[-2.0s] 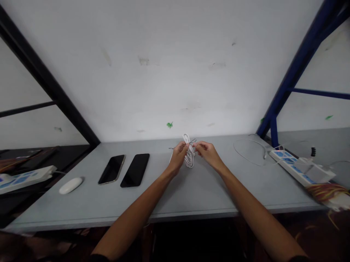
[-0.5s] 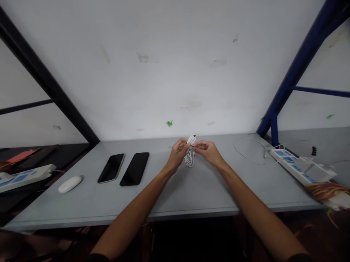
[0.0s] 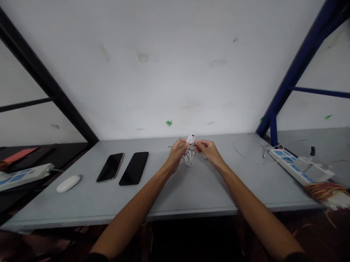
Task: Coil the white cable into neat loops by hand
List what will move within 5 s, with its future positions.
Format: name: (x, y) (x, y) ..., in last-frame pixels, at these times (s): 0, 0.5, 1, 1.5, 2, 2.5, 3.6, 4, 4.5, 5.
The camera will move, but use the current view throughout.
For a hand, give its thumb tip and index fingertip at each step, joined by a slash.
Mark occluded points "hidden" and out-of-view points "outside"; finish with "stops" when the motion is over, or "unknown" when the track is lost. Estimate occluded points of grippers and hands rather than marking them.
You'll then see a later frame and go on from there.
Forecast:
white charging cable: (189, 142) (185, 142) (184, 142) (180, 140) (185, 143) (188, 143) (186, 144) stops
left hand: (190, 144)/(187, 146) (187, 142)/(184, 145) (184, 139)/(183, 142) (182, 138)/(180, 140) (187, 142)/(186, 140) (191, 145)/(188, 139) (184, 142)/(178, 142) (187, 143)/(182, 142) (186, 143)/(186, 142) (186, 142)/(185, 141)
right hand: (193, 142)/(193, 146) (191, 148)/(191, 150) (195, 143)/(196, 146) (199, 146)/(199, 147) (200, 148)/(201, 147) (190, 144)/(191, 147) (197, 142)/(199, 143) (193, 143)/(195, 145) (195, 143)/(197, 145) (192, 143)/(191, 144)

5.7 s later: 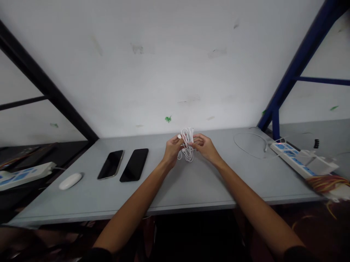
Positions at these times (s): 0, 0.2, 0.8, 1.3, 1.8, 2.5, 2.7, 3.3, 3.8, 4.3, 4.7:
white charging cable: (187, 139) (186, 141) (184, 140) stops
left hand: (186, 137)/(187, 135) (187, 137)/(187, 136) (180, 135)/(183, 135) (181, 135)/(182, 136) (187, 138)/(186, 141) (176, 130)/(184, 136) (178, 132)/(184, 138) (181, 133)/(181, 141) (181, 133)/(181, 144) (186, 136)/(182, 144) (185, 135)/(181, 144)
right hand: (188, 143)/(191, 139) (190, 140)/(191, 141) (197, 134)/(201, 136) (197, 134)/(202, 136) (194, 137)/(198, 140) (189, 142)/(193, 143) (188, 143)/(188, 145) (185, 148)/(189, 142) (186, 146)/(186, 146) (185, 150)/(187, 155) (187, 152)/(188, 154)

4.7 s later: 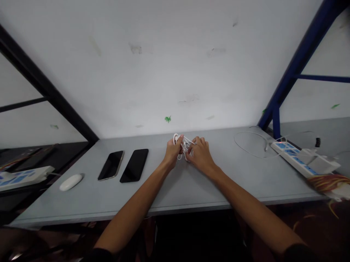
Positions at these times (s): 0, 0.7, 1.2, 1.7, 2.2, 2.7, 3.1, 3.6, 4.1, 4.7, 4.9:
white charging cable: (182, 143) (176, 143) (182, 141) (185, 142) (184, 140) (186, 137) (184, 135) (187, 142) (196, 142) (195, 156) (196, 156)
left hand: (184, 135)/(180, 144) (173, 130)/(175, 138) (180, 132)/(181, 138) (184, 136)/(184, 139) (176, 131)/(179, 135) (179, 134)/(182, 132) (180, 134)/(181, 131) (183, 136)/(188, 138) (198, 147)/(194, 135) (193, 155)/(189, 151) (194, 157)/(192, 154)
right hand: (187, 152)/(188, 154) (189, 143)/(190, 147) (190, 140)/(191, 142) (194, 138)/(195, 141) (194, 137)/(196, 140) (194, 137)/(198, 138) (191, 140)/(196, 141) (189, 141)/(192, 142) (191, 141)/(193, 144) (193, 150)/(199, 154) (192, 147)/(195, 148)

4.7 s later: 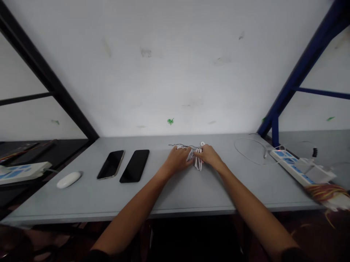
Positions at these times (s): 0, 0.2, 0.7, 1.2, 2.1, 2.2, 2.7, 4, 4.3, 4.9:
white charging cable: (202, 146) (202, 146) (204, 148) (205, 147) (193, 146) (192, 145) (191, 145) (189, 146) (189, 144) (191, 144)
black twist tie: hidden hidden (206, 151) (207, 149) (195, 144) (194, 143) (193, 145) (191, 146) (192, 143) (193, 146)
left hand: (194, 158)/(191, 154) (195, 160)/(193, 158) (193, 160)/(190, 160) (204, 168)/(194, 167) (193, 144)/(192, 145) (194, 143)/(191, 145) (193, 142)/(193, 142) (192, 144)/(191, 145) (191, 142)/(188, 138) (194, 144)/(191, 141)
right hand: (194, 154)/(200, 157) (194, 150)/(196, 151) (205, 152)/(208, 152) (208, 151)/(210, 152) (194, 146)/(195, 151) (195, 146)/(195, 150) (193, 148)/(194, 145) (194, 144)/(193, 147) (195, 143)/(193, 145) (192, 147)/(193, 146)

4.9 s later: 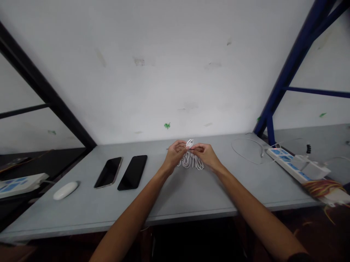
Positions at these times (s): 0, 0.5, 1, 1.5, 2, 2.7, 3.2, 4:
black twist tie: (190, 149) (190, 146) (188, 148) (188, 148) (198, 139) hidden hidden hidden
left hand: (191, 147)/(188, 145) (186, 145)/(186, 146) (192, 150)/(189, 148) (186, 144)/(187, 146) (189, 146)/(190, 143) (191, 147)/(190, 142) (190, 146)/(186, 144) (185, 143)/(188, 142)
right hand: (189, 151)/(191, 150) (195, 145)/(193, 147) (191, 147)/(192, 151) (190, 148)/(191, 153) (204, 144)/(203, 147) (190, 146)/(192, 147) (194, 142)/(194, 148) (192, 146)/(189, 145)

